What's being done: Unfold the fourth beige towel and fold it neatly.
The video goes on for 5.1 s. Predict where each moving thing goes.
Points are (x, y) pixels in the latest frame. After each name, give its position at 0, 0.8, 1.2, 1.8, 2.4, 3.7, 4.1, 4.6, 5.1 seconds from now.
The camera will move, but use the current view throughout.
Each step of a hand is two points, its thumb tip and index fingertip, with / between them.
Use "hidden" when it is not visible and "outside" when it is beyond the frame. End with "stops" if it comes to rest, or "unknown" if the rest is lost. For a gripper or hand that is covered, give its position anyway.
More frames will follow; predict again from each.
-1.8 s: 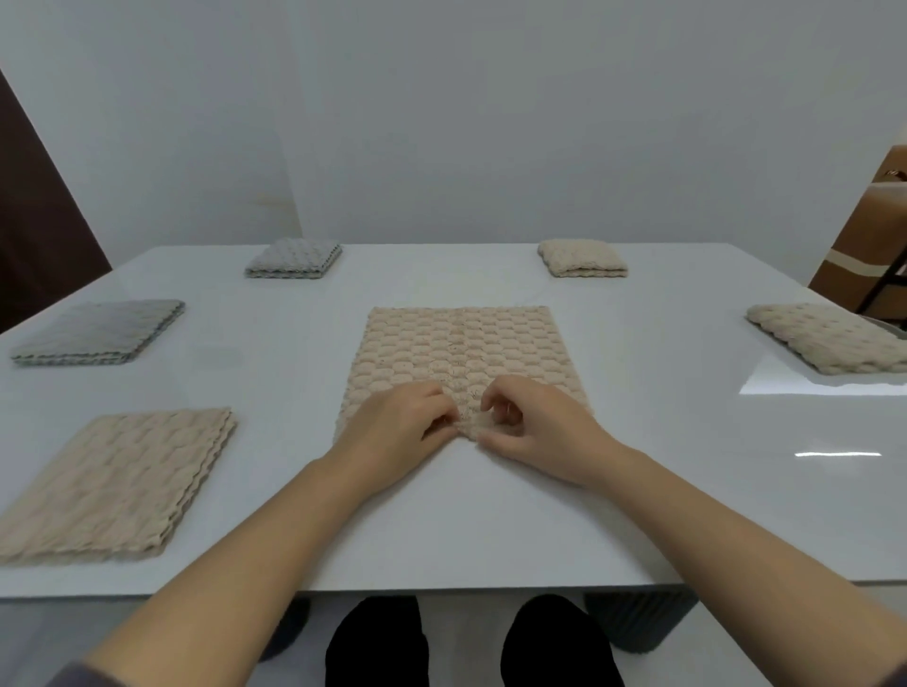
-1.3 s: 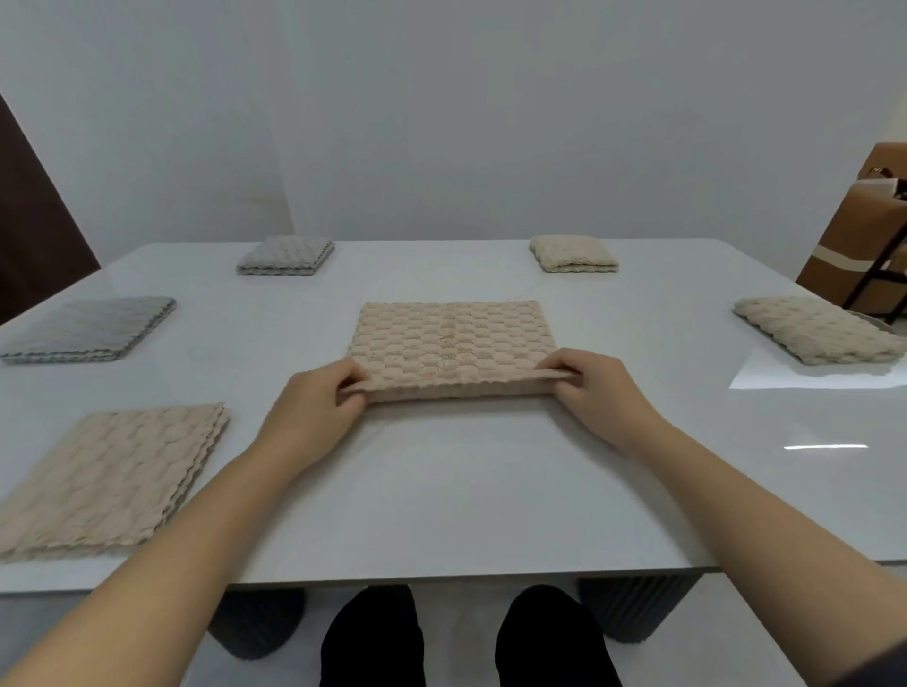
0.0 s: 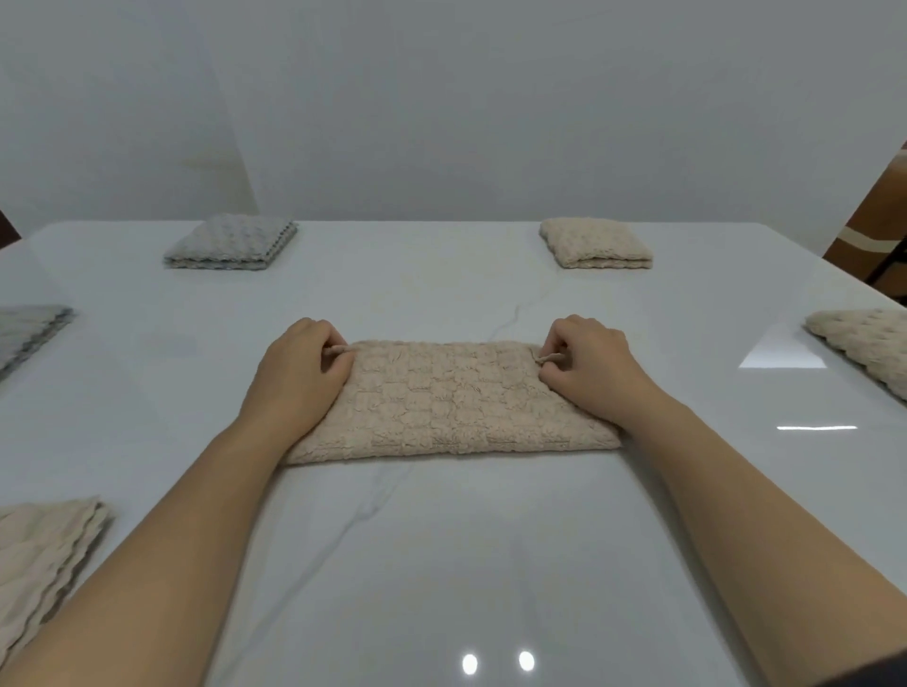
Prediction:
beige textured towel: (451, 399) (445, 443) (444, 424) (459, 407) (472, 412) (468, 408) (459, 410) (465, 409) (468, 412)
left hand: (347, 346)/(342, 357) (350, 371)/(336, 372) (333, 360)/(315, 365) (319, 363)/(320, 362) (243, 296)/(254, 326) (391, 341)/(407, 314) (394, 396)/(382, 351) stops
right hand: (547, 364)/(548, 362) (551, 392)/(582, 400) (567, 373)/(585, 382) (592, 337)/(592, 334) (677, 318)/(665, 311) (537, 346)/(522, 299) (494, 399)/(494, 355) (424, 390)/(429, 345) (531, 385)/(538, 345)

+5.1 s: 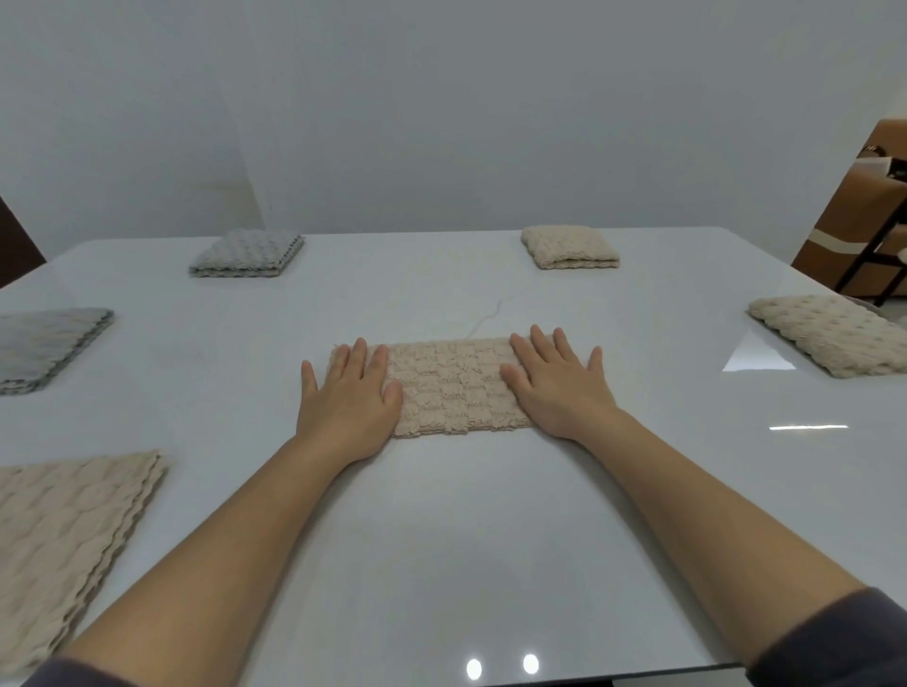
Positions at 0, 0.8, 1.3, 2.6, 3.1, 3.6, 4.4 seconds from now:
beige textured towel: (456, 387) (455, 388) (442, 387) (449, 386) (436, 387) (451, 383) (439, 386)
left hand: (389, 376)/(378, 338) (452, 347)/(430, 317) (354, 360)/(330, 336) (351, 363)/(323, 331) (336, 353)/(316, 317) (372, 374)/(343, 380) (433, 264)/(423, 296)
right hand: (508, 361)/(515, 331) (509, 362)/(517, 331) (509, 363)/(517, 332) (529, 349)/(540, 314) (503, 346)/(499, 305) (459, 370)/(466, 336) (454, 284)/(427, 324)

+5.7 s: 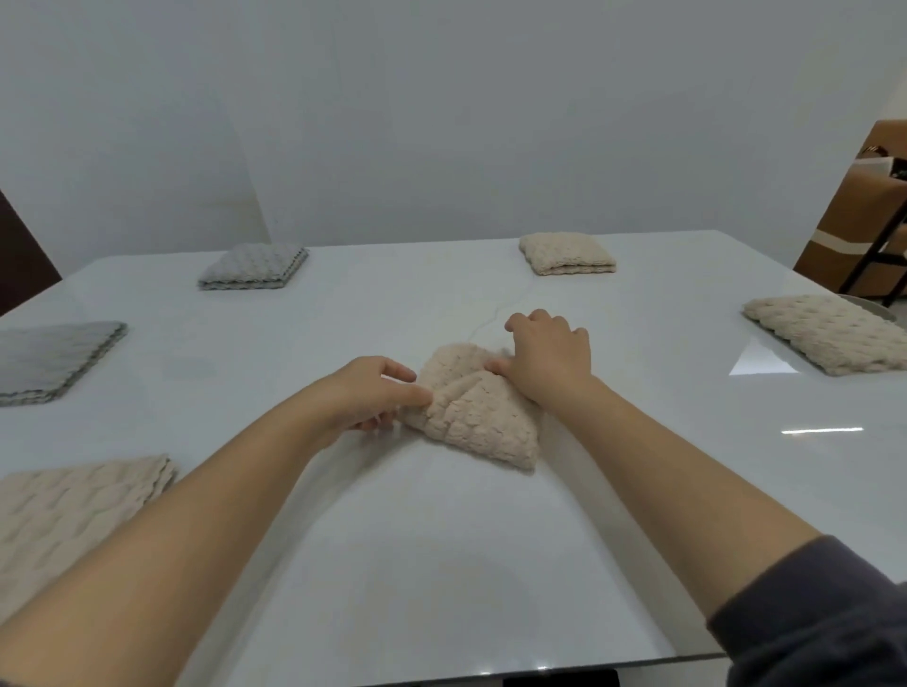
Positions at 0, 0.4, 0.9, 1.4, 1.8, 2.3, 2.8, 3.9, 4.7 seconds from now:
beige textured towel: (476, 405) (469, 408) (417, 399) (437, 396) (434, 399) stops
left hand: (433, 399)/(421, 387) (429, 408)/(399, 407) (369, 417)/(342, 421) (441, 357)/(432, 329) (439, 361)/(431, 335) (440, 361)/(434, 336) (440, 363)/(435, 338) (413, 379)/(398, 345) (358, 370)/(349, 327)
right hand: (487, 351)/(513, 324) (484, 360)/(494, 335) (429, 356)/(437, 331) (503, 361)/(498, 353) (475, 394)/(478, 411) (452, 405)/(469, 409) (495, 395)/(495, 420) (442, 376)/(452, 340) (503, 362)/(489, 372)

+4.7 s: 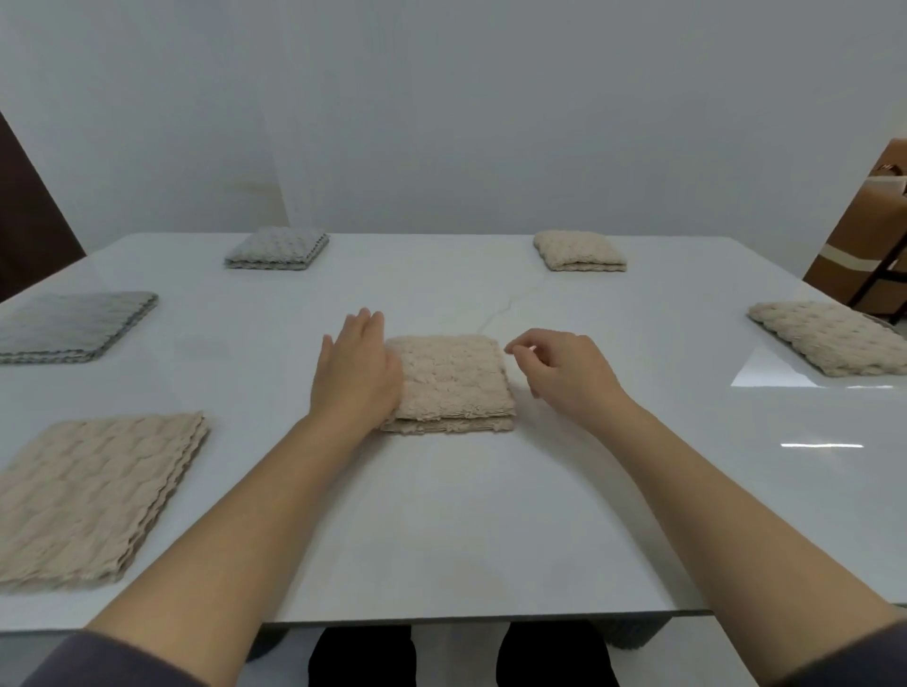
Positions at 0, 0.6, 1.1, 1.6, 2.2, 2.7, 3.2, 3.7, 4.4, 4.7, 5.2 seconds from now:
beige textured towel: (446, 381) (441, 388) (444, 387) (441, 384) (445, 369) (448, 389) (446, 397) stops
left hand: (381, 345)/(374, 305) (424, 363)/(409, 332) (426, 364)/(409, 329) (410, 353)/(387, 366) (399, 307)/(409, 316) (401, 330)/(386, 337) (432, 366)/(425, 333) (428, 373)/(427, 336) (419, 373)/(417, 336) (419, 373)/(412, 337) (424, 388)/(427, 347)
right hand: (518, 344)/(504, 354) (456, 360)/(468, 330) (458, 360)/(470, 331) (470, 349)/(477, 323) (491, 304)/(499, 307) (488, 331)/(491, 314) (454, 368)/(464, 336) (454, 374)/(469, 340) (442, 381)/(441, 342) (445, 383)/(457, 345) (446, 382)/(452, 343)

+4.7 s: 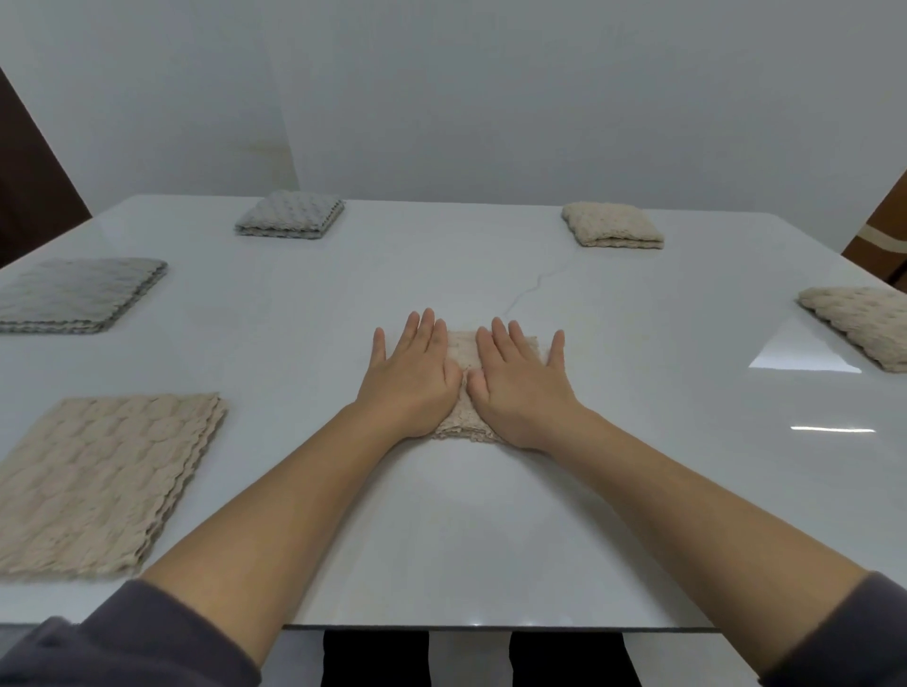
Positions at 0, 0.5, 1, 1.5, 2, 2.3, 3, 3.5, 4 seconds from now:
beige textured towel: (466, 384) (468, 383) (469, 380) (465, 381) (455, 377) (464, 380) (509, 409) (712, 467) (753, 487)
left hand: (446, 356)/(438, 316) (452, 373)/(454, 327) (447, 369)/(453, 325) (428, 370)/(429, 327) (426, 355)/(425, 310) (448, 372)/(442, 328) (511, 410)/(490, 358) (767, 486)/(706, 414) (779, 473)/(736, 401)
right hand: (474, 367)/(486, 326) (476, 367)/(481, 324) (476, 363)/(481, 324) (446, 373)/(454, 328) (464, 358)/(472, 316) (471, 370)/(481, 328) (540, 392)/(528, 356) (765, 450)/(738, 407) (791, 459)/(760, 399)

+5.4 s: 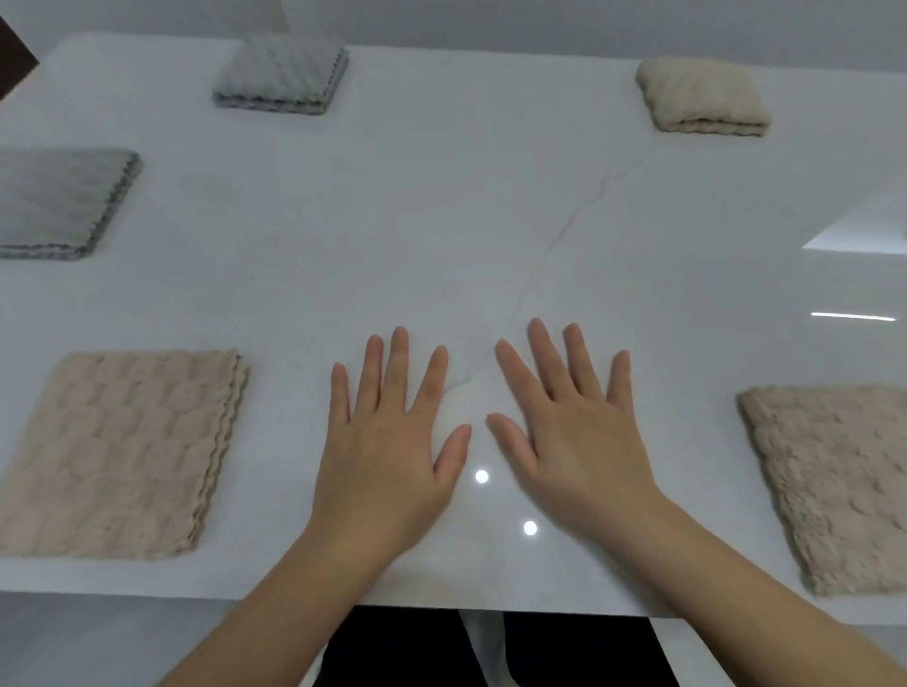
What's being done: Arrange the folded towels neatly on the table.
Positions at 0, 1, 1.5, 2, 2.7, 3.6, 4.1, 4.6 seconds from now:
left hand: (461, 419)/(432, 341) (195, 407)/(218, 329) (81, 440)/(106, 364) (102, 437)/(124, 360) (106, 557)/(185, 504) (73, 539)/(166, 474) (105, 447)/(142, 366) (154, 430)/(204, 365)
right hand: (495, 410)/(507, 340) (266, 423)/(309, 358) (147, 435)/(202, 368) (159, 441)/(201, 373) (109, 365)/(89, 326) (134, 373)/(120, 340) (155, 452)/(197, 385) (286, 427)/(304, 364)

